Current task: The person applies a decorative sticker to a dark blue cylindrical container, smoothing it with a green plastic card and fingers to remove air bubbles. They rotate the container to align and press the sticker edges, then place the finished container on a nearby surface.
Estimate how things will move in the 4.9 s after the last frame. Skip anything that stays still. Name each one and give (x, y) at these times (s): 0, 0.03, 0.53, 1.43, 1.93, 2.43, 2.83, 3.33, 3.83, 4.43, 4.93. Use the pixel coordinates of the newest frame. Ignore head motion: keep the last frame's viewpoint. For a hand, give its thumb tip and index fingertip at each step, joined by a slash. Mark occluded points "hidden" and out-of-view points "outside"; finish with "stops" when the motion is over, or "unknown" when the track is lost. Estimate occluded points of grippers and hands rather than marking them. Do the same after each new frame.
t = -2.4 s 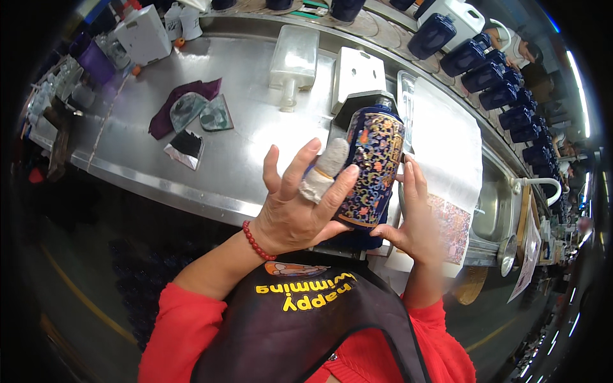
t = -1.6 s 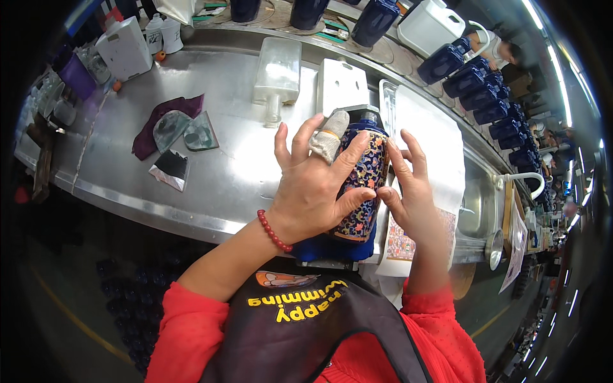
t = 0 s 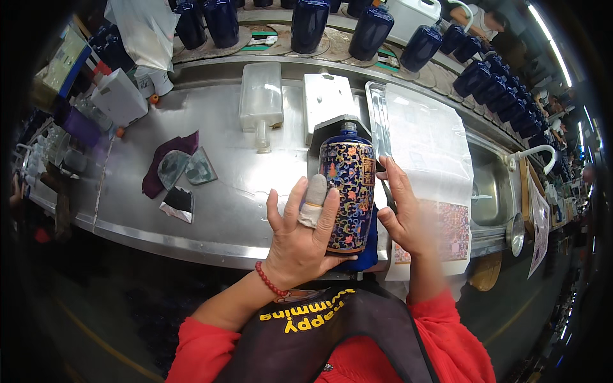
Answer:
left hand: (352, 255)/(336, 191) (352, 256)/(331, 190) (336, 224)/(323, 159) (332, 240)/(335, 152) (333, 234)/(321, 144) (332, 235)/(319, 146) unknown
right hand: (378, 211)/(387, 159) (378, 212)/(387, 160) (365, 216)/(374, 160) (356, 244)/(370, 165) (353, 230)/(369, 155) (354, 233)/(370, 154) (352, 233)/(369, 154) (358, 248)/(379, 167) (346, 249)/(390, 198) (344, 251)/(386, 194) (341, 251)/(384, 193)

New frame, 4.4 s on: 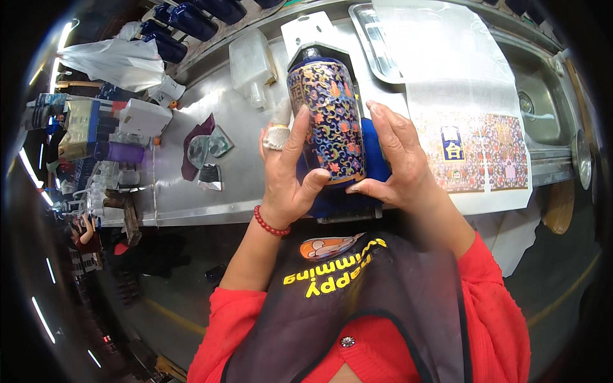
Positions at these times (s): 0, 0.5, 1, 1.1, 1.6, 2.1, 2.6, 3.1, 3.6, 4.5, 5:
left hand: (332, 178)/(302, 109) (341, 183)/(312, 108) (315, 155)/(275, 92) (314, 148)/(276, 88) (317, 150)/(281, 89) (320, 178)/(278, 104) (339, 192)/(306, 133) unknown
right hand: (353, 185)/(371, 108) (349, 186)/(368, 109) (353, 166)/(363, 93) (348, 157)/(352, 87) (340, 156)/(340, 79) (346, 147)/(350, 71) (354, 149)/(356, 78) (349, 144)/(347, 78) (349, 142)/(345, 77) (363, 175)/(341, 78) (365, 178)/(346, 75)

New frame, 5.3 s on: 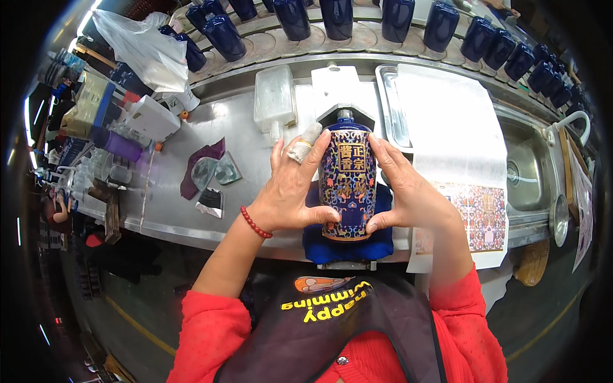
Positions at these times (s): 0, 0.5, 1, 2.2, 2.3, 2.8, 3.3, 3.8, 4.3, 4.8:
green plastic card: hidden hidden hidden (341, 165) (342, 168) (382, 213) (384, 217) (371, 138) stops
left hand: (340, 225)/(326, 136) (337, 224)/(325, 133) (336, 224)/(325, 127) (346, 238)/(304, 175) (346, 236)/(305, 175) (358, 236)/(319, 171) (361, 235)/(319, 172) (329, 221)/(316, 176) (343, 222)/(319, 176) (334, 217)/(319, 166)
right hand: (368, 230)/(371, 136) (368, 235)/(372, 134) (369, 233)/(371, 134) (347, 190)/(344, 181) (356, 184)/(348, 173) (387, 222)/(381, 207) (388, 215)/(394, 199) (385, 239)/(360, 218) (377, 245)/(349, 225) (369, 229)/(361, 184)

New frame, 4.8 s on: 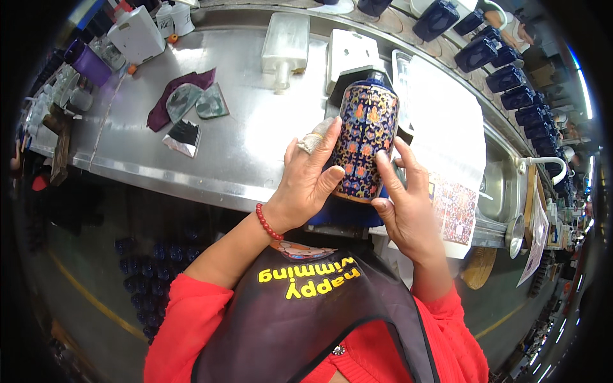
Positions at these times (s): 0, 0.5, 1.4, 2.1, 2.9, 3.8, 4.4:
green plastic card: (412, 109) (412, 109) (412, 109) (412, 109) (412, 109) (412, 109) (429, 137)
left hand: (348, 177)/(339, 119) (354, 152)/(344, 100) (360, 149)/(349, 97) (359, 150)/(349, 97) (365, 123)/(368, 87) (358, 95)/(366, 87) (358, 93)/(365, 89)
right hand: (370, 197)/(378, 150) (379, 154)/(393, 112) (374, 130)/(381, 93) (376, 126)/(380, 96) (384, 131)/(392, 98) (393, 136)/(404, 103) (403, 138)/(421, 97)

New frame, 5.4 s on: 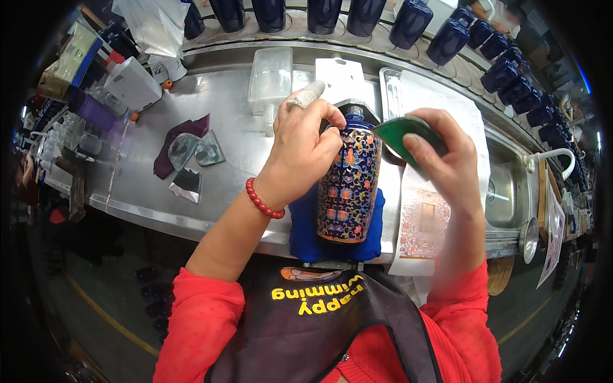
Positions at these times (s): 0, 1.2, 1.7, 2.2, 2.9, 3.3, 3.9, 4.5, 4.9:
green plastic card: (406, 137) (386, 119) (393, 136) (400, 142) (406, 133) hidden hidden hidden (386, 159)
left hand: (332, 131)/(337, 125) (331, 147)/(341, 134) (329, 161)/(355, 147) (324, 156)/(348, 146) (355, 166)/(354, 130) (352, 166)/(343, 127) (343, 169)/(332, 128) (345, 172)/(335, 129) (338, 178)/(332, 135)
right hand: (403, 139)/(405, 122) (377, 121)/(370, 106) (388, 129)/(384, 115) (397, 131)/(395, 122) (405, 126)/(406, 111) (390, 164)/(369, 133) (379, 164)/(358, 129) (382, 163)/(358, 127) (366, 180)/(361, 142)

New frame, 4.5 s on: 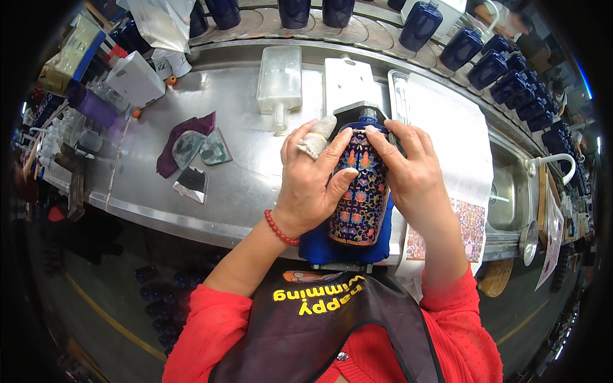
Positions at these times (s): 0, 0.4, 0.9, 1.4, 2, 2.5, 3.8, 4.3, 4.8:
left hand: (359, 175)/(348, 131) (350, 181)/(345, 137) (354, 192)/(349, 140) (353, 232)/(337, 160) (355, 232)/(332, 158) unknown
right hand: (393, 166)/(372, 130) (377, 182)/(375, 146) (372, 193)/(371, 154) (375, 215)/(386, 168) (364, 217)/(392, 165) (359, 224)/(379, 171) (362, 233)/(369, 188) (362, 245)/(366, 204) (358, 259)/(360, 220)

